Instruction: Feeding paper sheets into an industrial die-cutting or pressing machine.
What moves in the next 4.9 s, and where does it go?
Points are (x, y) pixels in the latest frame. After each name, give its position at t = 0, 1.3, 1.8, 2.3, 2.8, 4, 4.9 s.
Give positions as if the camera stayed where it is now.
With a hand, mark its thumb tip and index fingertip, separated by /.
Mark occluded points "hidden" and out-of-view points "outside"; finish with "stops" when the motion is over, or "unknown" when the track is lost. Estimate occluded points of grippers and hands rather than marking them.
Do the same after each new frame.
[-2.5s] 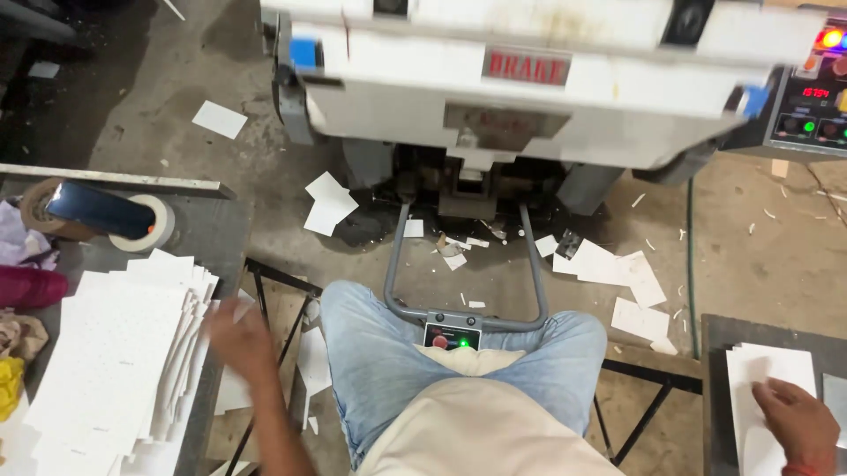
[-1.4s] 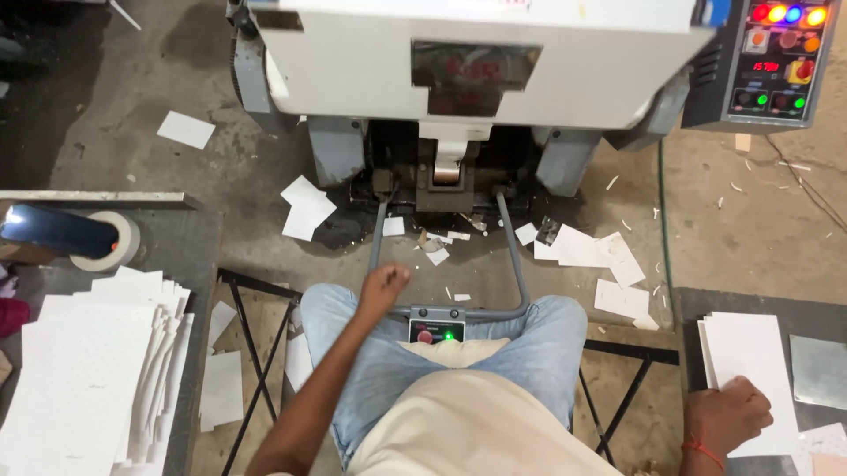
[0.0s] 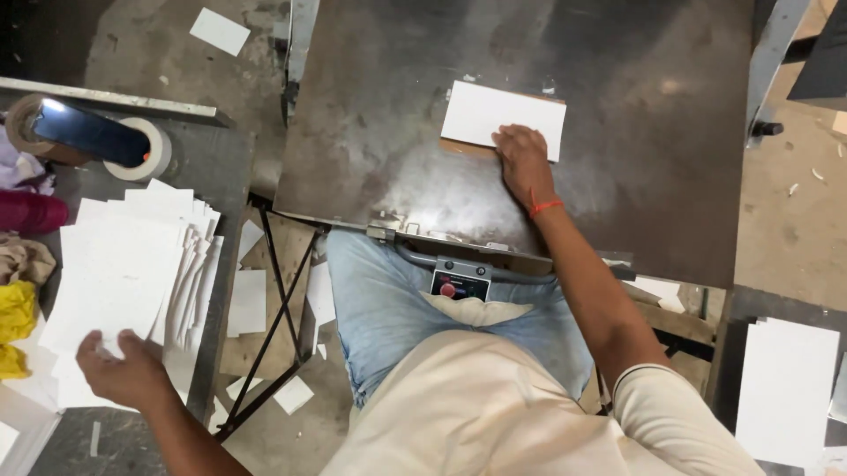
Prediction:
white paper sheet: (116, 284) (110, 304) (110, 304) (110, 304) (110, 304) (110, 304) hidden
white paper sheet: (503, 122) (503, 118) (513, 35) hidden hidden (512, 107) (115, 276)
white paper sheet: (787, 393) (787, 393) (787, 393) (787, 393) (815, 398) (700, 151) (503, 105)
left hand: (124, 338)/(95, 331) (158, 277)/(141, 279) (163, 280)/(132, 279) (431, 245)/(431, 234) (439, 248)/(441, 248) (468, 112)/(457, 105) (133, 346)/(92, 354)
right hand: (502, 150)/(495, 137) (485, 145)/(502, 120) (750, 263)/(775, 263) (735, 338)/(769, 350) (766, 394)/(764, 394) (689, 202)/(695, 180) (512, 139)/(501, 127)

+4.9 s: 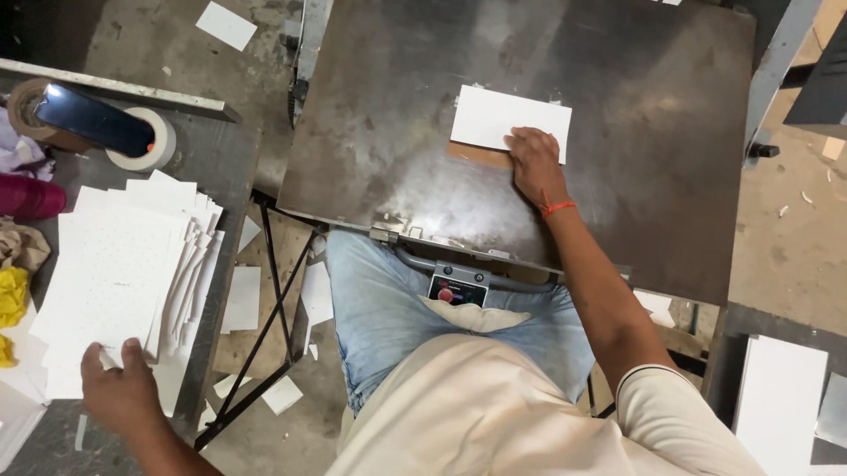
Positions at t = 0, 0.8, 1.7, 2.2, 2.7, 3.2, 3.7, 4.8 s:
white paper sheet: (511, 124) (510, 124) outside outside outside outside (528, 118) (522, 102)
white paper sheet: (782, 403) (782, 403) (782, 403) (782, 403) (788, 410) (819, 398) (834, 294) (601, 143)
left hand: (128, 348)/(86, 356) (158, 286)/(129, 278) (167, 290)/(127, 288) (304, 262)/(301, 248) (447, 259)/(451, 258) (446, 121)/(450, 128) (476, 96)/(467, 103) (465, 76)/(456, 56)
right hand: (516, 153)/(505, 140) (489, 148)/(511, 133) (728, 364)/(785, 393) (751, 377)/(771, 384) (748, 383)/(774, 393) (808, 434)/(805, 431) (790, 335)/(785, 322) (580, 184)/(582, 156)

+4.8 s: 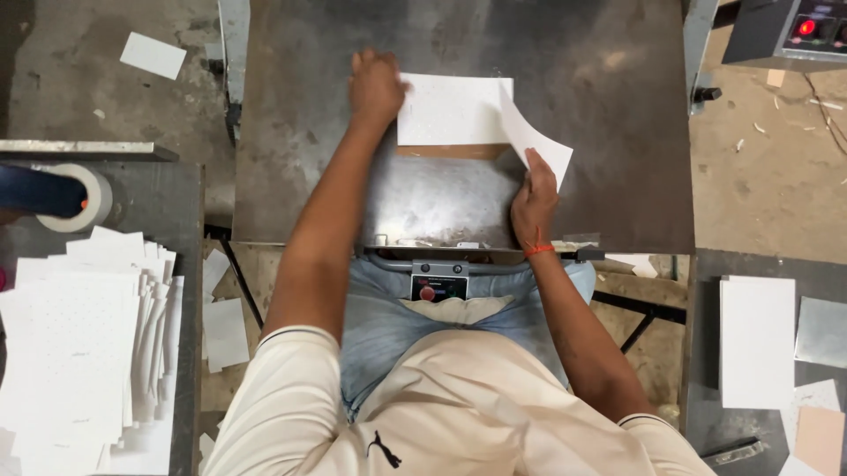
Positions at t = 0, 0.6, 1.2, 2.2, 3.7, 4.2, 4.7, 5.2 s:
white paper sheet: (454, 110) (437, 118) (81, 287) (48, 374) stops
white paper sheet: (533, 140) (485, 154) (504, 136) (446, 90) hidden hidden hidden (453, 96)
white paper sheet: (758, 342) (758, 342) (758, 342) (758, 342) (758, 342) (758, 342) (747, 359) (754, 358)
left hand: (400, 88)/(387, 69) (401, 119)/(375, 89) (27, 360)/(16, 356) (462, 299)/(465, 268) (352, 245)/(362, 240) (365, 251)/(373, 252) (374, 254)/(379, 256) (394, 87)/(399, 95)
right hand: (527, 178)/(523, 151) (506, 187)/(483, 162) (516, 163)/(504, 142) (464, 117)/(447, 102) (658, 212)/(676, 202) (701, 328)/(731, 344) (732, 343)/(737, 359) (720, 365)/(732, 363)

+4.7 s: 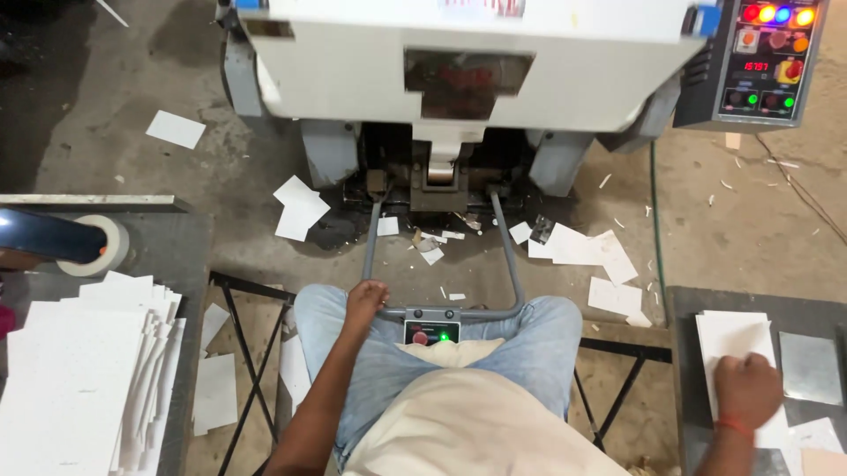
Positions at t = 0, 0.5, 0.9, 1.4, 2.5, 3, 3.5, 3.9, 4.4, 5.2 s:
white paper sheet: hidden (450, 134) (451, 154) (91, 354) (83, 375) stops
white paper sheet: (741, 374) (746, 370) (732, 302) (451, 169) (444, 157) (448, 143) hidden hidden hidden (452, 149)
white paper sheet: hidden hidden (731, 358) (731, 358) (731, 358) (731, 358) (731, 358) (731, 358) (742, 376) (744, 369)
left hand: (381, 284)/(385, 286) (401, 133)/(405, 139) (412, 161)/(408, 164) (91, 394)/(25, 406) (347, 230)/(345, 228) (357, 237)/(354, 226) (405, 281)/(405, 272) (411, 294)/(413, 293) (395, 271)/(395, 269) (404, 138)/(400, 145)
right hand: (728, 365)/(736, 382) (719, 385)/(731, 384) (726, 303)/(714, 291) (460, 197)/(451, 188) (431, 181)/(449, 168) (473, 198)/(479, 182) (668, 310)/(720, 316) (717, 336)/(727, 332) (706, 359)/(724, 370) (716, 375)/(727, 377)

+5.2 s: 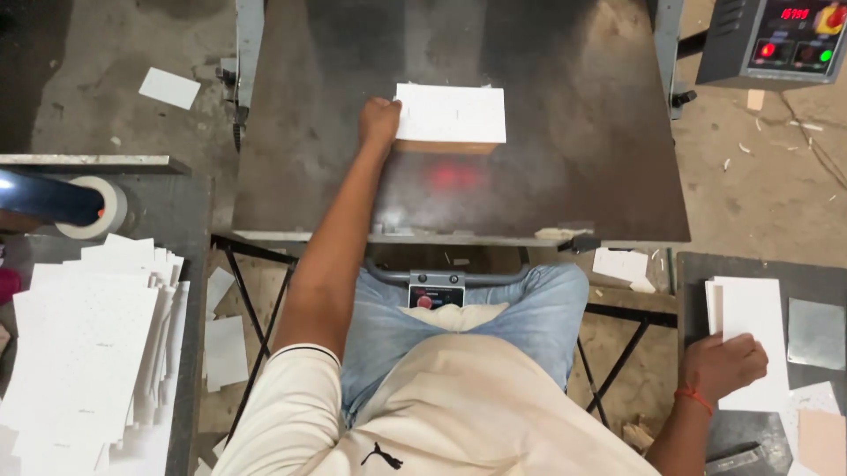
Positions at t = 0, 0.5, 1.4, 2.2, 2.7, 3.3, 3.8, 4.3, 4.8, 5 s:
white paper sheet: (450, 114) (316, 113) (68, 361) stops
white paper sheet: (752, 342) (580, 176) (426, 123) (421, 4) (421, 4) (421, 4) (421, 4) (421, 4) (446, 134) (444, 133)
white paper sheet: hidden (723, 325) (723, 325) (723, 325) (723, 325) (723, 325) (738, 334) (750, 358) (743, 351) (750, 342)
left hand: (398, 102)/(394, 110) (276, 159)/(269, 160) (106, 368)/(97, 360) (118, 360)/(103, 359) (120, 368)/(107, 368) (108, 368)/(96, 368) (397, 271)/(399, 267) (413, 54)/(419, 63) (397, 124)/(391, 125) (396, 129)/(393, 131)
right hand: (719, 345)/(730, 347) (605, 214)/(599, 211) (433, 156)/(425, 144) (466, 186)/(468, 173) (671, 282)/(728, 291) (700, 302)/(721, 293) (705, 315)/(734, 321) (703, 345)/(727, 354) (714, 344)/(740, 353) (724, 343)/(725, 337)

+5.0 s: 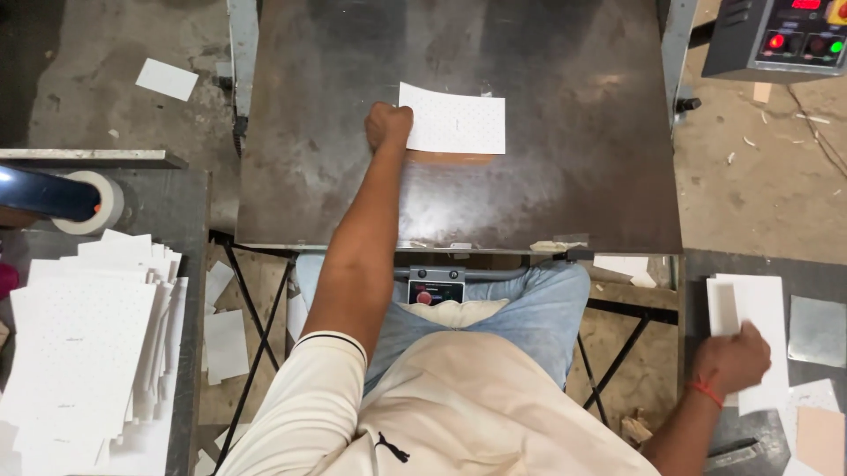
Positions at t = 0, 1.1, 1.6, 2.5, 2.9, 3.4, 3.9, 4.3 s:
white paper sheet: (453, 122) (71, 334) (76, 348) stops
white paper sheet: (760, 344) (431, 110) (431, 107) hidden hidden hidden hidden (459, 99)
left hand: (403, 116)/(399, 119) (83, 395)/(54, 404) (111, 355)/(87, 350) (263, 254)/(263, 251) (401, 241)/(403, 240) (394, 244)/(396, 246) (387, 128)/(395, 135) (402, 79)/(401, 88)
right hand: (727, 341)/(728, 336) (438, 144)/(427, 130) (434, 137)/(429, 129) (560, 208)/(557, 197) (698, 289)/(754, 306) (716, 305)/(730, 312) (713, 334)/(726, 336) (725, 328)/(735, 332)

